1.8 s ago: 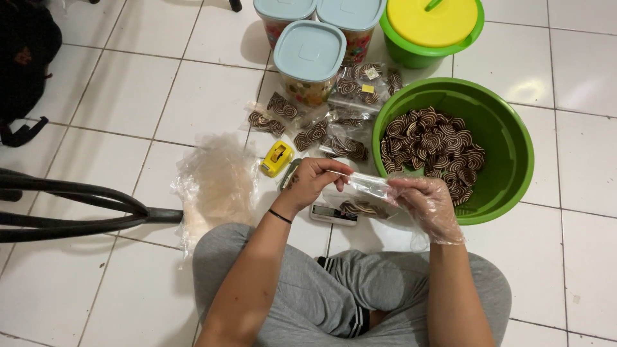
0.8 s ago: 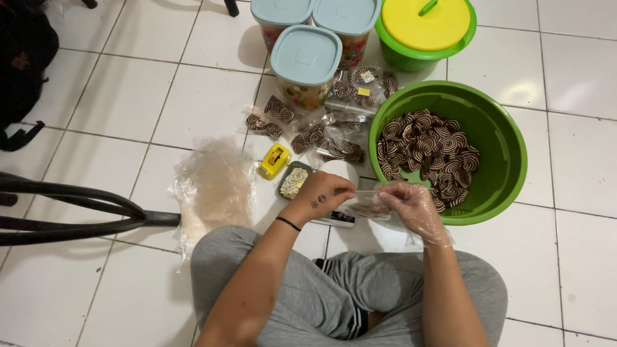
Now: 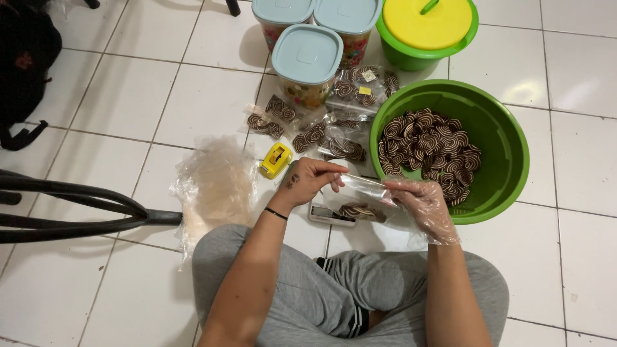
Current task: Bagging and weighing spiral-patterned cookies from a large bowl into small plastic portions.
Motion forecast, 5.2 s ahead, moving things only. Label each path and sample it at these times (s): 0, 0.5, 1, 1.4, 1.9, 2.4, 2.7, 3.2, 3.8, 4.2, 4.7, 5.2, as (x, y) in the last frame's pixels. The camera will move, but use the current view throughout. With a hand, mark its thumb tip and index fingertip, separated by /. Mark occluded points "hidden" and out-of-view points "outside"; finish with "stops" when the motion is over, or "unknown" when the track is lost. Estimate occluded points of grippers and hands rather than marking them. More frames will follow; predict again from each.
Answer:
small clear bag of spiral cookies: (364, 200) (362, 197) (365, 196) (364, 195) (367, 200) (365, 191) (368, 199) (367, 197) (364, 191) (368, 186) (346, 217) (318, 207)
left hand: (336, 176)/(345, 170) (342, 179)/(343, 163) (338, 172)/(344, 167) (340, 179)/(342, 170) (339, 175)/(344, 169) (342, 180)/(346, 170) (341, 173)/(346, 167) (340, 180)/(342, 170) (354, 183)/(345, 186) (342, 167)/(331, 178) (337, 202)/(337, 204) (311, 188)/(306, 177)
right hand: (393, 195)/(386, 185) (386, 192)/(387, 178) (394, 192)/(390, 184) (387, 192)/(389, 179) (394, 186)/(389, 181) (383, 187)/(381, 179) (387, 184)/(385, 178) (383, 193)/(383, 181) (380, 183)/(378, 184) (387, 181)/(384, 182) (361, 213)/(358, 208) (329, 205)/(324, 192)

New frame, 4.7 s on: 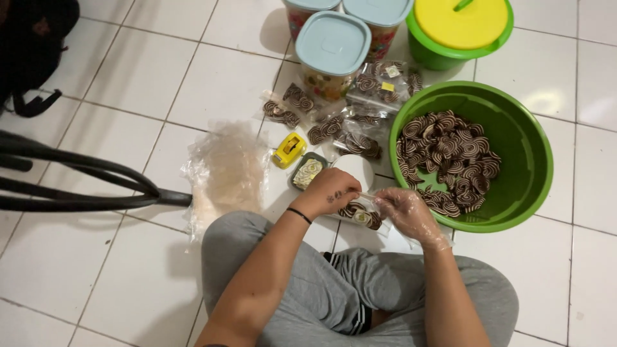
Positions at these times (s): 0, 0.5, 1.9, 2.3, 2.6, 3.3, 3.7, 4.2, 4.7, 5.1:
small clear bag of spiral cookies: (362, 210) (333, 197) (305, 133) (305, 134) (303, 135) (302, 133) (308, 126) (308, 126) (310, 121) (343, 143)
left hand: (355, 194)/(354, 196) (328, 177)/(323, 166) (284, 149)/(286, 155) (285, 150)/(287, 153) (281, 156)/(280, 157) (276, 158)/(278, 160) (279, 154)/(279, 158) (281, 153)/(280, 154) (272, 139)/(276, 139) (316, 136)/(319, 128)
right hand: (378, 207)/(375, 202) (344, 196)/(340, 182) (301, 153)/(300, 149) (296, 152)/(300, 152) (296, 152)/(301, 151) (298, 150)/(300, 151) (303, 150)/(302, 145) (304, 148)/(303, 144) (314, 133)/(312, 132) (350, 149)/(355, 145)

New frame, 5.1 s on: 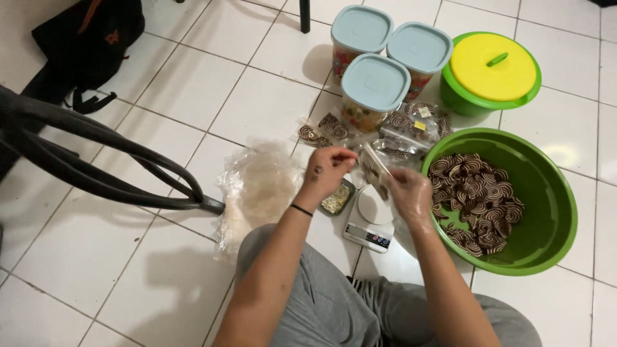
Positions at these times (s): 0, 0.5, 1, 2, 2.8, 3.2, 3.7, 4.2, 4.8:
small clear bag of spiral cookies: (374, 172) (397, 205) (400, 208) (397, 215) (388, 222) (386, 219) (387, 227) stops
left hand: (353, 162)/(357, 155) (386, 201)/(390, 187) (392, 210)/(386, 172) (400, 210)/(382, 181) (386, 210)/(388, 207) (386, 211)/(387, 208) (386, 214)/(388, 211) (379, 212)/(380, 212) (378, 207)/(380, 207)
right hand: (380, 178)/(385, 175) (405, 213)/(409, 205) (404, 208)/(413, 196) (404, 215)/(410, 198) (404, 219)/(414, 213) (398, 220)/(398, 208) (392, 226)/(393, 226) (394, 222)/(391, 226) (397, 218)/(394, 226)

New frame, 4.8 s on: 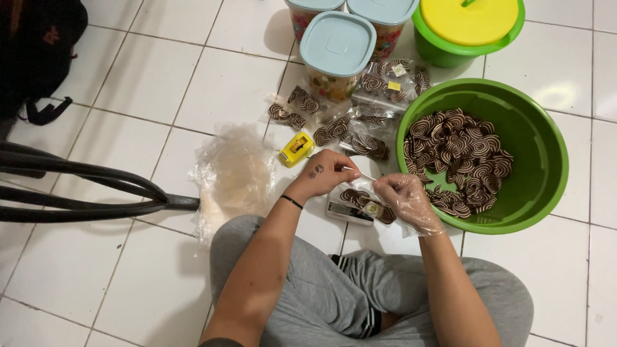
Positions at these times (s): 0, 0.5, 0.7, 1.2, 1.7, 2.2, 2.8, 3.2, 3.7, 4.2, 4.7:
small clear bag of spiral cookies: (366, 199) (364, 201) (359, 203) (364, 191) (325, 162) (296, 97) (299, 102) (303, 105) (296, 101) (304, 106) (313, 103)
left hand: (355, 176)/(357, 175) (360, 186)/(363, 181) (356, 183)/(358, 183) (351, 187)/(354, 179) (319, 159)/(318, 158) (297, 113)/(297, 115) (302, 110)/(301, 122) (294, 122)/(296, 127) (296, 117)/(295, 121) (309, 117)/(309, 112) (320, 102)/(318, 103)
right hand: (374, 185)/(373, 194) (367, 191)/(366, 198) (368, 191)/(367, 193) (375, 191)/(375, 185) (380, 179)/(378, 174) (366, 185)/(365, 184) (364, 185)/(362, 185) (365, 186)/(362, 186) (363, 186)/(362, 187) (365, 188)/(362, 189) (349, 184)/(348, 173)

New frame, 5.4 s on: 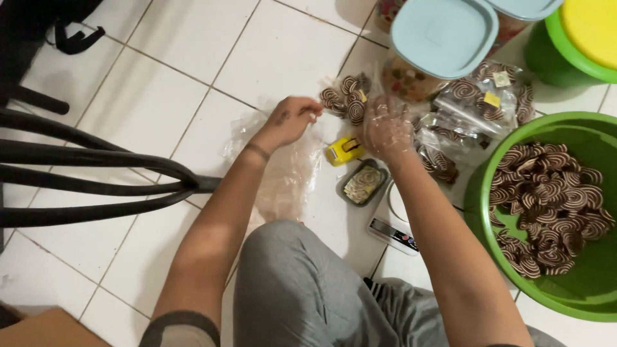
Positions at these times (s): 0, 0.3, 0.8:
left hand: (311, 115)/(321, 111) (258, 185)/(260, 166) (258, 192)/(233, 170)
right hand: (353, 133)/(372, 97) (273, 205)/(269, 166) (277, 188)/(275, 184)

